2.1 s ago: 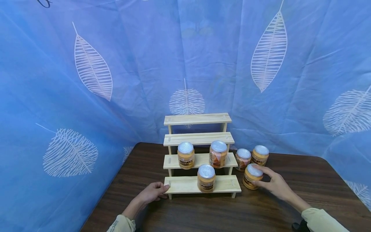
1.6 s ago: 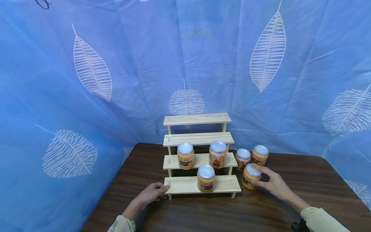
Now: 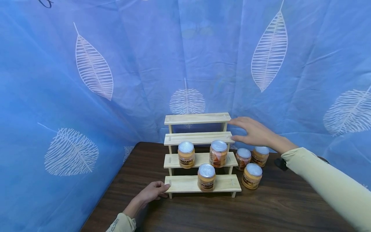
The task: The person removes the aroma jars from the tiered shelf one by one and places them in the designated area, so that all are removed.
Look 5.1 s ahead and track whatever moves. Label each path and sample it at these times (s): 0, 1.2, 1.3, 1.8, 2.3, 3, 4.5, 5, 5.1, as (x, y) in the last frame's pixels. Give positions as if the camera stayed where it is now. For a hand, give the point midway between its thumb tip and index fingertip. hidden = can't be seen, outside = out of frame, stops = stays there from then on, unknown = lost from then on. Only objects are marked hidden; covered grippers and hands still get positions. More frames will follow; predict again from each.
orange aroma jar with dark label: (186, 155) (186, 155) (186, 155) (186, 155) (186, 155) (186, 155) (187, 154) (191, 142) (195, 138)
right hand: (233, 130) (204, 134) (202, 135) (194, 142) (191, 147) (189, 150) (187, 150) (192, 137) (197, 133)

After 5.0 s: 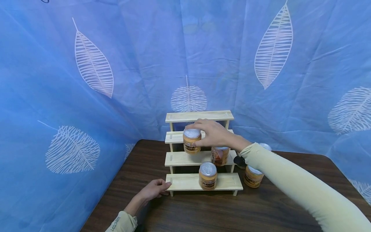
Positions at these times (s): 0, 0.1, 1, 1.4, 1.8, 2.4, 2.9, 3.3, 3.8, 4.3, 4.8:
orange aroma jar with dark label: (192, 140) (196, 136) (249, 129) (267, 136) (278, 149) (282, 162) (280, 170) (278, 174) stops
right hand: (194, 136) (198, 131) (252, 123) (270, 131) (282, 143) (286, 156) (284, 165) (281, 169) (281, 169) (282, 169) (276, 152)

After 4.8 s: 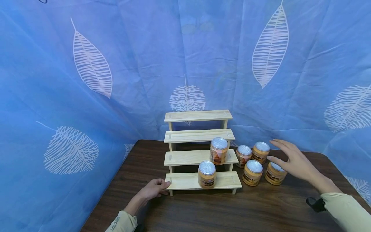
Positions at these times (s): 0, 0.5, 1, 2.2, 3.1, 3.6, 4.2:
orange aroma jar with pink and red label: (219, 151) (219, 151) (219, 151) (219, 151) (219, 151) (223, 146) (240, 142)
right hand: (274, 150) (256, 140) (236, 143) (221, 149) (220, 148) (225, 143) (242, 138)

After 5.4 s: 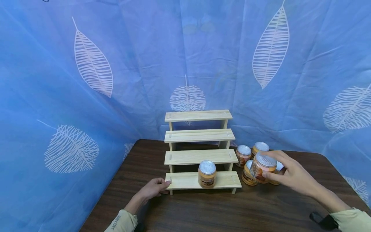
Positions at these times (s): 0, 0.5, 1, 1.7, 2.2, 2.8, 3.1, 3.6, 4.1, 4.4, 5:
orange aroma jar with pink and red label: (263, 168) (260, 181) (260, 192) (258, 193) stops
right hand: (267, 164) (264, 178) (263, 187) (261, 190) (261, 189) (271, 178) (270, 165) (251, 160) (229, 165) (221, 166) (212, 170)

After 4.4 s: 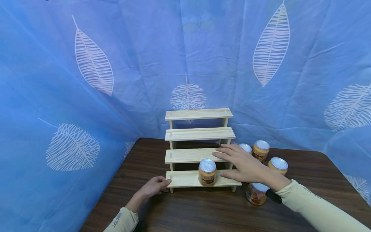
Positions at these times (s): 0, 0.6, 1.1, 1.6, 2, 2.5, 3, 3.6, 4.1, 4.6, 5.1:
orange aroma jar with dark label: (208, 173) (208, 173) (207, 173) (207, 173) (211, 170) (242, 157) (271, 161) (290, 176) (289, 185) (284, 188) (282, 189)
right hand: (221, 165) (212, 169) (209, 171) (208, 171) (214, 167) (246, 153) (275, 157) (294, 171) (292, 180) (286, 184) (284, 184)

